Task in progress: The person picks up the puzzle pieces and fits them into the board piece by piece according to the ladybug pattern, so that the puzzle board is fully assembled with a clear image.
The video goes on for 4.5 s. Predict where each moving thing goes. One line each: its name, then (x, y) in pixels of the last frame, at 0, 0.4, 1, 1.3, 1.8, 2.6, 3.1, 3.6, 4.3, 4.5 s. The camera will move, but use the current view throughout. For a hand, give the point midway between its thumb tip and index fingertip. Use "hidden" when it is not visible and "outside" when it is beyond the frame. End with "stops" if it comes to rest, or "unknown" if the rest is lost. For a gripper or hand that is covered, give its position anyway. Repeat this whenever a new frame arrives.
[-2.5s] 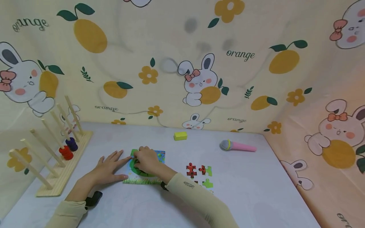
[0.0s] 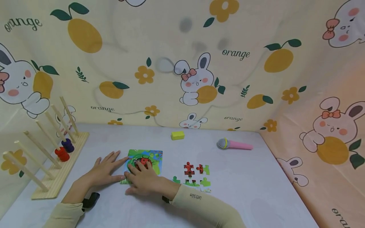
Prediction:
right hand: (127, 182) (128, 180) (130, 178) (130, 177) (130, 177) (134, 182) (139, 175) (183, 165) (190, 167) (190, 168)

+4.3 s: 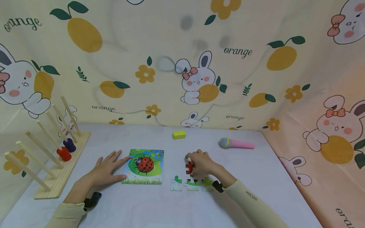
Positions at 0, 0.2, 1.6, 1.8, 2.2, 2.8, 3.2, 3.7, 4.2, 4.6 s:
red ladybug body puzzle piece: (190, 168) (190, 168) (191, 168) (191, 167) (176, 162) (146, 164) (143, 164) stops
right hand: (191, 167) (192, 168) (194, 164) (194, 162) (180, 157) (151, 160) (147, 164) stops

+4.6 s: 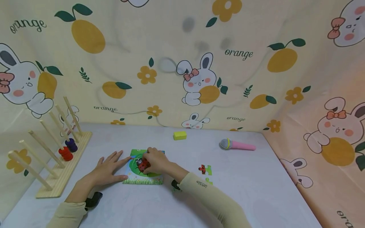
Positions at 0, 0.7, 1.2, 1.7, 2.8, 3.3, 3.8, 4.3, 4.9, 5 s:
right hand: (146, 167) (147, 168) (146, 166) (145, 172) (147, 177) unknown

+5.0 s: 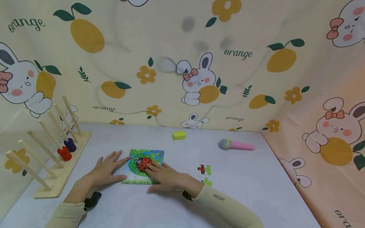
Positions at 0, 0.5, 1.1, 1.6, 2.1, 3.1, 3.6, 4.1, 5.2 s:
green puzzle piece with red tab: (205, 169) (205, 169) (205, 169) (204, 168) (204, 168) (205, 168) (202, 167) (184, 163) (155, 162)
right hand: (150, 179) (155, 170) (187, 164) (207, 169) (208, 169) (207, 168) (205, 168) (187, 162) (158, 163)

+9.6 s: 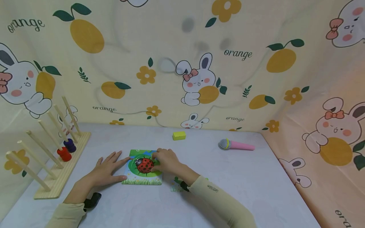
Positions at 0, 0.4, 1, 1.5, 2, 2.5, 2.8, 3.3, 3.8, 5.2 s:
leaf and grass corner puzzle piece: (176, 186) (176, 186) (176, 186) (176, 186) (176, 186) (176, 186) (176, 184) (175, 185) (175, 185) (132, 175)
right hand: (155, 166) (157, 168) (153, 177) unknown

